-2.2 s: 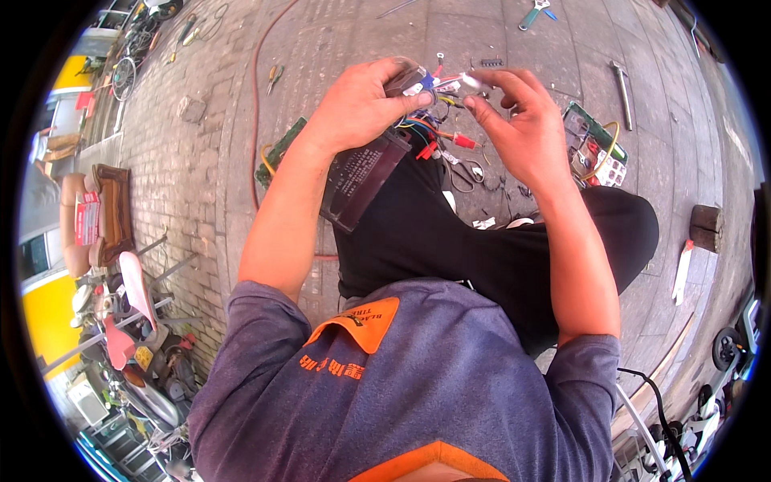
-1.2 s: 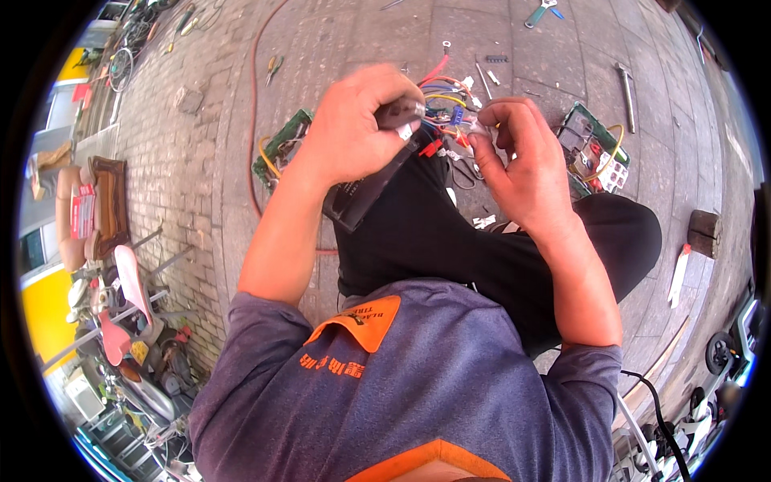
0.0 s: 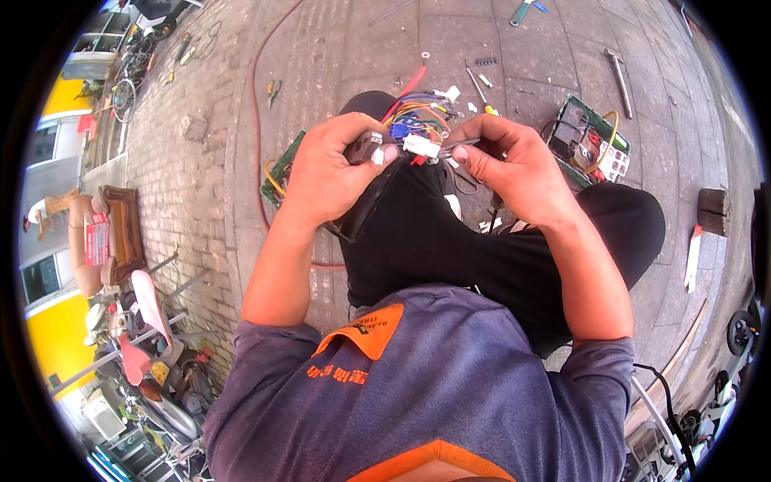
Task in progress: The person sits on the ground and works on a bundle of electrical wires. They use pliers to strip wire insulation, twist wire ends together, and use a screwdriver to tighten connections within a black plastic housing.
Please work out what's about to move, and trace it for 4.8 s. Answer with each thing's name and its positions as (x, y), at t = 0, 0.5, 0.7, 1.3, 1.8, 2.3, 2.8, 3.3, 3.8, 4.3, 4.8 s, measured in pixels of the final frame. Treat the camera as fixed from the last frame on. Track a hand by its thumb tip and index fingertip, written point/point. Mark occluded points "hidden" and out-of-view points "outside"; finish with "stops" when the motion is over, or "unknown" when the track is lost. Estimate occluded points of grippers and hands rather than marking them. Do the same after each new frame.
red-handled pliers: (363, 148) (395, 168) (389, 148) (344, 166) (368, 180) (373, 181) (357, 175) (370, 179) (366, 178) (367, 179) (345, 171)
black controller with bundle of colored wires: (407, 135) (418, 128) (418, 127) (405, 136) (413, 139) (418, 147) (410, 150) (419, 150) (417, 149) (417, 150) (402, 145)
left hand: (389, 155)/(384, 138) (421, 168)/(423, 143) (419, 157)/(412, 141) (383, 137)/(391, 135) (416, 164)/(410, 160) (417, 170)/(412, 164) (392, 157)/(389, 157) (414, 167)/(406, 159) (409, 167)/(401, 159) (409, 169)/(402, 163) (374, 155)/(370, 151)
right hand: (451, 151)/(447, 146) (439, 160)/(440, 159) (437, 153)/(441, 152) (437, 156)/(446, 166) (433, 170)/(428, 146) (446, 175)/(450, 163) (479, 136)/(480, 128) (452, 168)/(456, 159) (463, 171)/(467, 162) (466, 172)/(472, 162) (503, 121)/(516, 129)

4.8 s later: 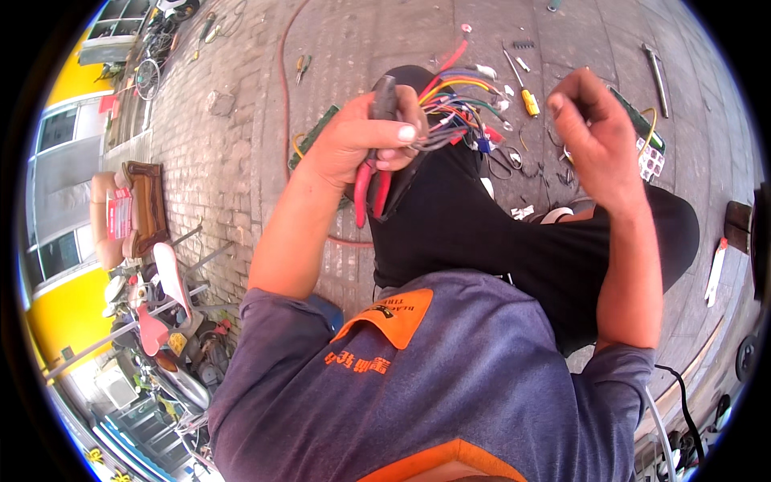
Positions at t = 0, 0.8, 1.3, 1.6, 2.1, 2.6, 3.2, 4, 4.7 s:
red-handled pliers: (377, 147) (403, 165) (395, 166) (400, 167) (408, 163) (399, 161) (405, 159) (393, 168) (385, 166)
black controller with bundle of colored wires: (440, 123) (466, 104) (463, 112) (470, 110) (468, 123) (462, 126) (465, 121) (453, 137) (453, 127)
left hand: (410, 131)/(404, 127) (443, 163)/(442, 151) (432, 175)/(433, 168) (436, 179)/(439, 168) (444, 188)/(443, 170) (446, 165)/(447, 160) (461, 153)/(456, 150) (440, 153)/(433, 153) (423, 149)/(417, 142)
right hand: (546, 105)/(559, 115) (473, 180)/(474, 155) (454, 193)/(461, 176) (463, 193)/(471, 179) (480, 199)/(484, 183) (504, 152)/(505, 139) (483, 135)/(493, 134) (518, 79)/(523, 102) (512, 100)/(522, 101)

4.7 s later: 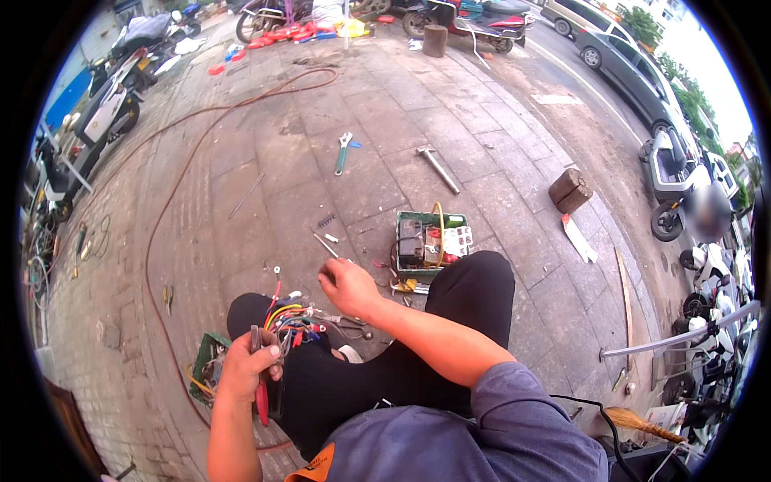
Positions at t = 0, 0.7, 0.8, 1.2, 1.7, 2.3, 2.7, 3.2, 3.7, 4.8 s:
red-handled pliers: (259, 371) (273, 354) (270, 353) (275, 346) (264, 353) (259, 350) (257, 352) (258, 350) (254, 367) (259, 365)
left hand: (275, 351)/(271, 348) (295, 348)/(292, 342) (295, 349)/(291, 345) (295, 335)/(294, 332) (278, 307)/(279, 315) (269, 309)/(273, 309) (269, 308)/(273, 310) (272, 310)/(275, 312) (270, 334)/(269, 334) (274, 331)/(275, 329)
right hand: (321, 283)/(328, 280) (297, 341)/(294, 330) (298, 338)/(297, 330) (296, 309)/(295, 319) (274, 282)/(275, 293) (270, 271)/(270, 283) (271, 265)/(270, 279) (279, 252)/(278, 264) (287, 249)/(294, 260) (289, 340)/(290, 335)

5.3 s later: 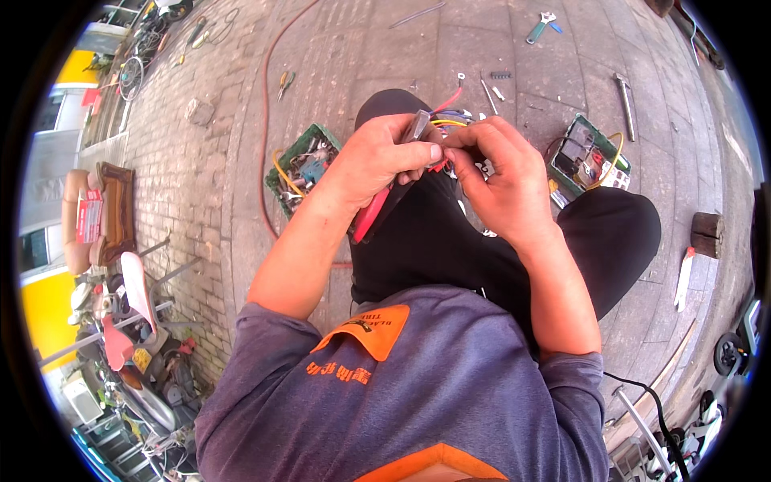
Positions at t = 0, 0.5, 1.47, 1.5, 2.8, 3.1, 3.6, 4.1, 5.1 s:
red-handled pliers: (393, 172) (395, 176) (417, 163) stops
left hand: (442, 150)/(439, 150) (448, 161)/(441, 154) (450, 175)/(443, 168) (449, 175)/(442, 169) (450, 181)/(443, 175) (448, 182)/(441, 176) (451, 179)/(443, 173) (452, 168)/(442, 163) (455, 169)/(450, 165)
right hand: (455, 153)/(458, 143) (453, 155)/(460, 150) (460, 161)/(468, 170) (459, 161)/(467, 171) (466, 171)/(473, 171) (462, 170)/(469, 177) (463, 170)/(467, 167) (460, 165)/(465, 163) (467, 170)/(474, 154)

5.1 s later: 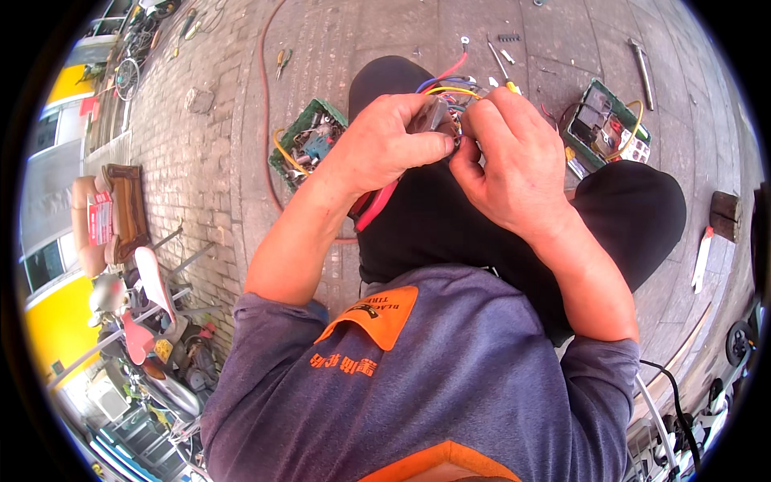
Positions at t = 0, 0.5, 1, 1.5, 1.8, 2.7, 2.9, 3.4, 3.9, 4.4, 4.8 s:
red-handled pliers: (411, 142) (409, 143) (416, 145) (405, 149) (406, 149) (406, 146) (394, 158) (387, 158) (407, 150) (404, 148) (395, 157)
left hand: (456, 143)/(452, 137) (455, 142)/(450, 136) (455, 152)/(451, 141) (449, 143)/(447, 135) (449, 145)/(446, 136) (442, 156)/(427, 149) (429, 156)/(424, 153) (427, 154)/(427, 151) (441, 158)/(434, 152) (435, 152)/(438, 146) (438, 142)/(432, 142)
right hand: (471, 142)/(478, 124) (471, 142)/(476, 126) (467, 138)/(476, 130) (469, 142)/(464, 129) (468, 148)/(474, 136) (456, 161)/(470, 154) (452, 164)/(468, 156) (448, 165)/(460, 155) (447, 159)/(453, 159) (459, 161)/(462, 159) (457, 150)/(463, 143)

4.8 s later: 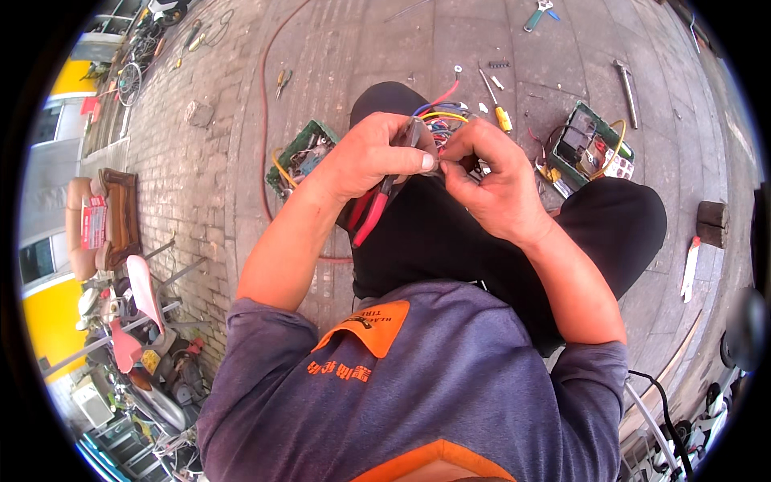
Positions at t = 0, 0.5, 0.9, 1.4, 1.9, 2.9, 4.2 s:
right hand: (448, 168)/(454, 161) (445, 167)/(455, 159) (450, 161)/(456, 151) (446, 147)/(444, 147) (460, 138)/(458, 137) (448, 157)/(453, 154) (447, 157)/(448, 155)

